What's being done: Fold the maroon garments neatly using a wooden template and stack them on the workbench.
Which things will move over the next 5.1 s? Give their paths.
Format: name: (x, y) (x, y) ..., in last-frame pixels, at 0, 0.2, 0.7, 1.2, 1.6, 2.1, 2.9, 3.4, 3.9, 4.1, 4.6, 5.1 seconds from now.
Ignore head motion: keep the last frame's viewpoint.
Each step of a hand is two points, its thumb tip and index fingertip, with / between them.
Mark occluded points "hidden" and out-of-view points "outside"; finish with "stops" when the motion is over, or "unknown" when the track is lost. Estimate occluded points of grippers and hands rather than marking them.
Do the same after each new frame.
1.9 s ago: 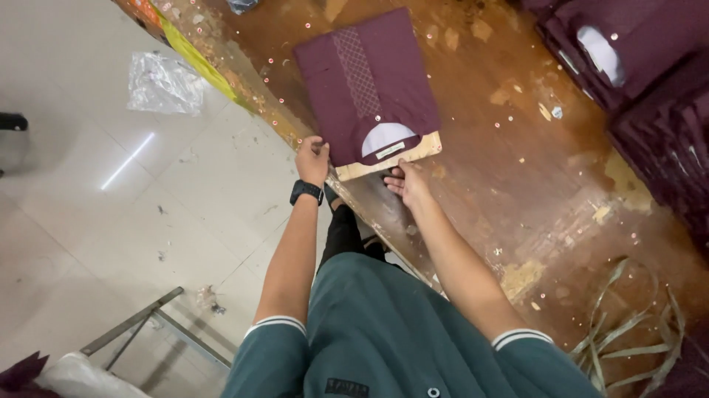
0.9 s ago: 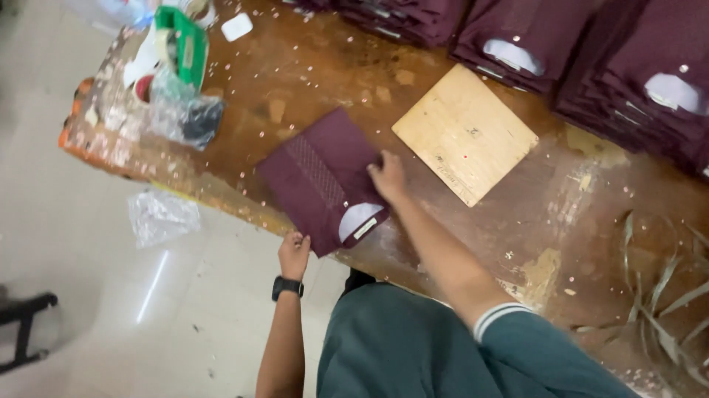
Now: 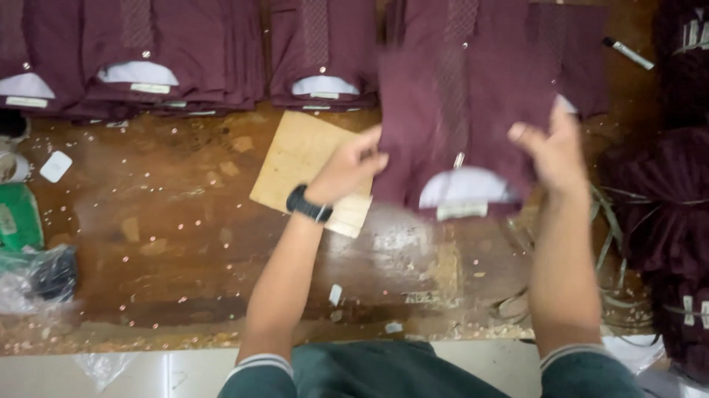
maroon shirt: (465, 127) (502, 29) (436, 47) stops
maroon shirt: hidden hidden hidden hidden outside outside outside outside outside (392, 354) (219, 248) (267, 236)
left hand: (389, 157)/(399, 122) (411, 60)/(403, 32) (397, 83)/(383, 62) (308, 323)/(298, 304) outside outside outside outside outside outside (121, 343)/(105, 333) (167, 238)/(163, 219)
right hand: (511, 132)/(533, 90) (549, 30)/outside (513, 86)/(540, 57) (347, 285)/(341, 273) (266, 397)/(257, 390) outside outside (315, 375)/(306, 363) unknown

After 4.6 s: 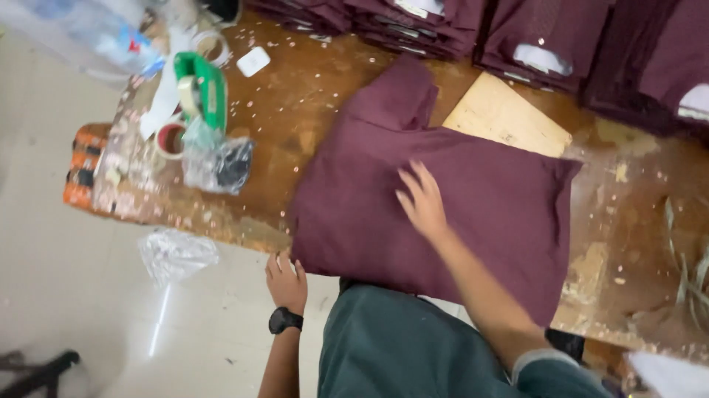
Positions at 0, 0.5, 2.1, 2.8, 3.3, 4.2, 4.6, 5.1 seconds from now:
wooden folding template: (504, 116) (504, 116) hidden (347, 195) (303, 186) stops
maroon shirt: (427, 199) (441, 202) (441, 202) (441, 202) (441, 202) (461, 197) (456, 193) (463, 180)
left hand: (299, 260)/(289, 246) (357, 176)/(356, 157) (333, 208)/(333, 195) (284, 216)/(280, 204) (300, 269)/(288, 254) (337, 186)/(314, 166) (390, 240)/(396, 225) (385, 96)/(366, 77)
right hand: (402, 192)/(404, 170) (498, 230)/(514, 220) unknown

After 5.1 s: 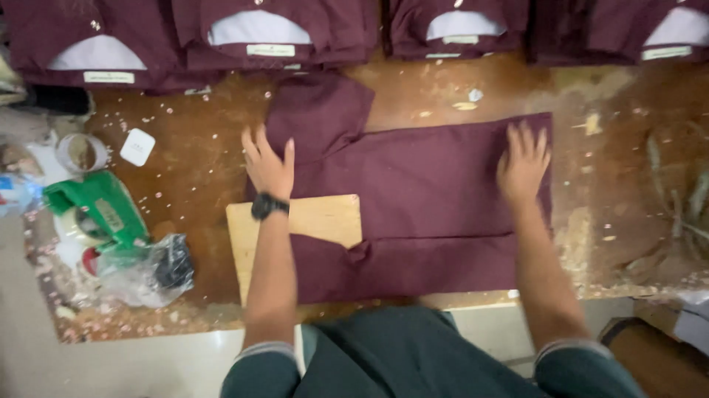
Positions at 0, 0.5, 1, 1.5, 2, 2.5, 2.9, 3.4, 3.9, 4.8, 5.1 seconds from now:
wooden folding template: (312, 219) (312, 219) (312, 219) (312, 219) (312, 219) (312, 219) (312, 219) (312, 219) (270, 245) (392, 275) (419, 294)
maroon shirt: (415, 199) (415, 250) (407, 249) (407, 249) (387, 244) (370, 266) (364, 262) (326, 276) (311, 272) (326, 262) (324, 251)
left hand: (294, 147)/(263, 134) (293, 293)/(286, 290) (364, 264)/(359, 238) (443, 291)/(433, 272) (528, 295)/(522, 285) (446, 316)/(424, 308) (470, 315)/(459, 296) (311, 310)/(314, 298) (272, 320)/(275, 318) (348, 331)/(345, 325) (351, 316)/(340, 315)
right hand: (506, 157)/(509, 134) (547, 255)/(545, 240) (445, 241)/(449, 220) (567, 219)/(585, 210) (532, 205)/(534, 193) (504, 267)/(482, 269) (491, 274)/(472, 268) (283, 291)/(281, 281) (283, 236)/(286, 211) (403, 271)/(403, 267) (439, 263)/(440, 266)

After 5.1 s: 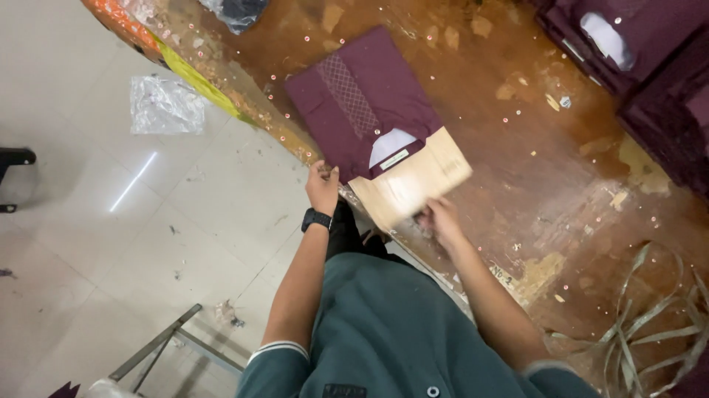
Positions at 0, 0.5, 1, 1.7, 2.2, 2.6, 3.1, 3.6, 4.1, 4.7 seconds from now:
wooden folding template: (412, 180) (506, 146) (526, 13) stops
maroon shirt: (361, 103) (354, 107) (355, 117) outside outside stops
maroon shirt: hidden hidden hidden hidden hidden hidden outside outside outside (196, 204)
left hand: (334, 167)/(324, 162) (328, 166)/(322, 165) (296, 98)/(294, 81) outside (192, 37)/(172, 9) (308, 127)/(309, 106) (204, 304)/(188, 303) outside outside (84, 293)/(97, 284)
right hand: (429, 198)/(426, 202) (524, 192)/(536, 194) (373, 93)/(381, 95) outside (293, 93)/(284, 78) (323, 91)/(324, 81) (228, 233)/(221, 228) (137, 359)/(141, 351) (76, 333)/(80, 324) (357, 218)/(348, 203)

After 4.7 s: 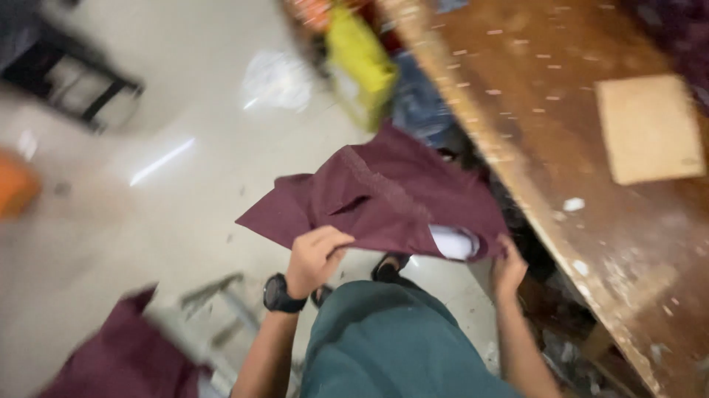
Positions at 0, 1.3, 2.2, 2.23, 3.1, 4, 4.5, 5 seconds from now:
wooden folding template: (649, 128) (649, 128) (649, 128) (649, 128) (658, 175) (643, 165) outside (618, 176)
maroon shirt: (382, 199) (536, 140) (499, 149) stops
left hand: (348, 245)/(356, 241) (481, 48)/(484, 33) (613, 109)/(623, 96) (613, 109)/(622, 97) (616, 109)/(623, 100) (623, 128)/(636, 116) (632, 126)/(643, 115) (537, 51)/(544, 45)
right hand: (499, 253)/(496, 237) (578, 84)/(600, 70) (670, 190)/(660, 202) (672, 187)/(660, 199) (664, 233)/(657, 240) (661, 218)/(650, 219) outside (659, 195)/(658, 199)

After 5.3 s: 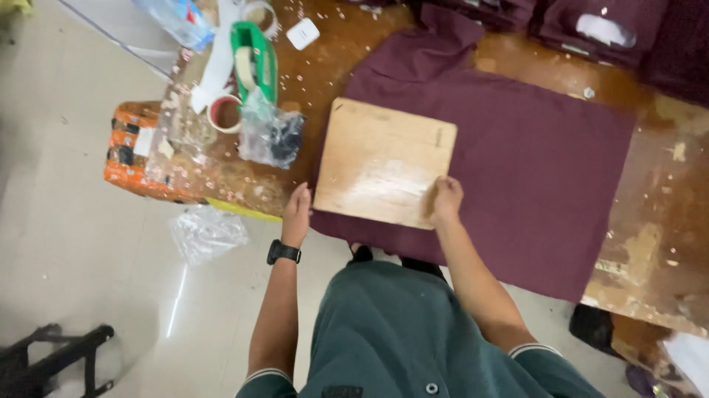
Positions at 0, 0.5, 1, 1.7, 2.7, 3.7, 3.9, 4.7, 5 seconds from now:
wooden folding template: (384, 164) (369, 161) (326, 148) stops
maroon shirt: (482, 166) (482, 166) (482, 166) (489, 180) (481, 146) (477, 186) (477, 186) (477, 186) (451, 178)
left hand: (309, 190)/(307, 181) (309, 180)/(301, 169) (321, 231)/(313, 221) (354, 186)/(335, 167) (404, 45)/(381, 32) (446, 166)/(446, 150) (452, 186)/(447, 170) (580, 269)/(590, 243) (592, 271)/(602, 246)
right hand: (441, 179)/(442, 178) (449, 229)/(454, 215) (530, 295)/(516, 289) (617, 282)/(617, 283) (576, 115)/(587, 86) (549, 192)/(561, 178) (606, 222)/(620, 221) (613, 206)/(616, 189) (593, 192)/(595, 183)

